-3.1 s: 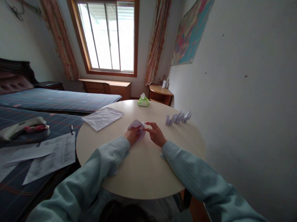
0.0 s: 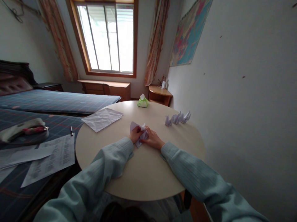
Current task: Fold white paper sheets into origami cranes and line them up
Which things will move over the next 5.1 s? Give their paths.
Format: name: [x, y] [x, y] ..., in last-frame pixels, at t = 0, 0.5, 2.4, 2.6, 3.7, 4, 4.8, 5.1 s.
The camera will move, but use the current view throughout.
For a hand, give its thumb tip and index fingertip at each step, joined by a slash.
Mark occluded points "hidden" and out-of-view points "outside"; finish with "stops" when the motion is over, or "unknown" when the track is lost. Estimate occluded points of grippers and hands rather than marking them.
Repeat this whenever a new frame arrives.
right hand: [140, 141]/[144, 126] [139, 143]/[144, 127] [147, 132]/[145, 131] [148, 132]/[146, 129] [147, 130]/[149, 134] [148, 131]/[149, 132] [147, 133]/[148, 135] [147, 133]/[147, 135]

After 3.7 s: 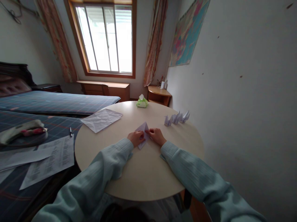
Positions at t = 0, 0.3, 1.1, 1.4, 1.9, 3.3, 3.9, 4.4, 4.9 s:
white paper origami crane: [143, 132] [144, 132] [141, 136] [143, 137] [145, 133] [146, 137] stops
left hand: [144, 140]/[143, 138] [145, 140]/[144, 140] [137, 134]/[135, 134] [142, 130]/[141, 136] [142, 136]/[145, 135] [144, 137]/[145, 134] [143, 138]/[142, 131] [144, 139]/[142, 133] [145, 140]/[142, 137]
right hand: [146, 130]/[148, 135] [147, 131]/[148, 133] [146, 133]/[147, 136] [146, 133]/[147, 136] [149, 131]/[149, 133] [146, 134]/[144, 132] [146, 135]/[144, 130] [148, 133]/[147, 128] [148, 134]/[146, 131]

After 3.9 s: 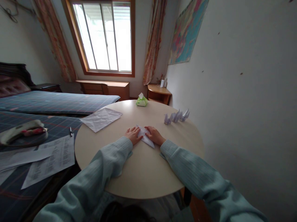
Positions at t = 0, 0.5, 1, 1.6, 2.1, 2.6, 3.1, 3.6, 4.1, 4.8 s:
white paper origami crane: [145, 136] [147, 137] [146, 135] [147, 140] [147, 139] [147, 140] [148, 128] [140, 129] [143, 133] [143, 134]
left hand: [143, 136]/[141, 130] [144, 138]/[141, 131] [145, 138]/[142, 136] [145, 138]/[145, 136] [144, 139]/[146, 139] [145, 138]/[146, 139] [141, 129]/[143, 126] [140, 127]/[136, 126] [143, 131]/[141, 129] [143, 132]/[142, 132]
right hand: [146, 133]/[144, 129] [148, 132]/[147, 126] [148, 132]/[146, 129] [146, 136]/[142, 133] [147, 137]/[146, 134] [145, 136]/[146, 134] [155, 120]/[154, 120] [145, 129]/[148, 129] [144, 131]/[147, 132] [144, 130]/[145, 133]

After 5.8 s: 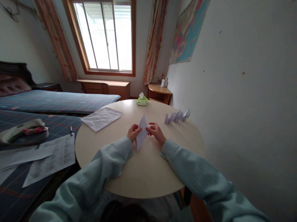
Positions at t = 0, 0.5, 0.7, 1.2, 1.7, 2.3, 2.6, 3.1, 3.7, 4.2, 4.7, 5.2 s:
left hand: [143, 128]/[139, 129] [144, 130]/[139, 130] [144, 129]/[140, 129] [145, 130]/[142, 130] [144, 131]/[139, 132] [145, 130]/[141, 131] [145, 130]/[143, 131] [144, 129]/[141, 128] [143, 132]/[139, 130] [143, 137]/[146, 134] [144, 144]/[146, 133] [141, 136]/[144, 137]
right hand: [146, 128]/[148, 125] [146, 128]/[147, 133] [144, 130]/[146, 132] [145, 130]/[147, 129] [145, 131]/[145, 131] [144, 131]/[144, 131] [144, 129]/[145, 132] [145, 129]/[148, 127] [144, 131]/[149, 131] [146, 134]/[144, 134] [146, 143]/[142, 132] [147, 136]/[148, 137]

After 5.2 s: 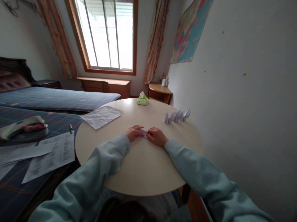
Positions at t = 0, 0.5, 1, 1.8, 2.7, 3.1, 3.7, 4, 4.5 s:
white paper origami crane: [144, 133] [145, 136] [146, 136] [144, 137] [146, 140] [147, 139] [151, 126] [148, 128] [144, 131]
left hand: [141, 135]/[144, 136] [138, 138]/[145, 135] [144, 144]/[147, 133] [141, 132]/[140, 134] [143, 137]/[147, 129] [144, 138]/[146, 133] [144, 132]/[145, 131] [145, 131]/[143, 133] [143, 129]/[142, 128]
right hand: [146, 135]/[147, 136] [150, 134]/[145, 134] [150, 134]/[147, 136] [147, 134]/[146, 136] [147, 134]/[145, 132] [148, 133]/[144, 132] [148, 130]/[147, 129] [149, 128]/[148, 127] [147, 132]/[146, 129]

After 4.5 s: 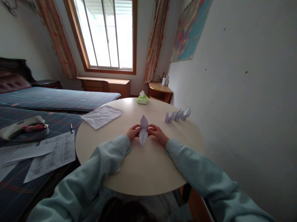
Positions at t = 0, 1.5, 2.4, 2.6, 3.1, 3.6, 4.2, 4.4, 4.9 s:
left hand: [144, 127]/[142, 127] [144, 131]/[140, 129] [144, 129]/[139, 129] [145, 131]/[141, 131] [148, 135]/[147, 136] [147, 134]/[146, 135] [146, 132]/[145, 131] [146, 133]/[145, 131] [145, 133]/[142, 131]
right hand: [148, 130]/[147, 128] [147, 131]/[147, 128] [146, 131]/[148, 130] [146, 133]/[146, 133] [148, 132]/[151, 133] [145, 136]/[150, 134] [147, 132]/[147, 131] [146, 132]/[146, 132] [146, 134]/[147, 134]

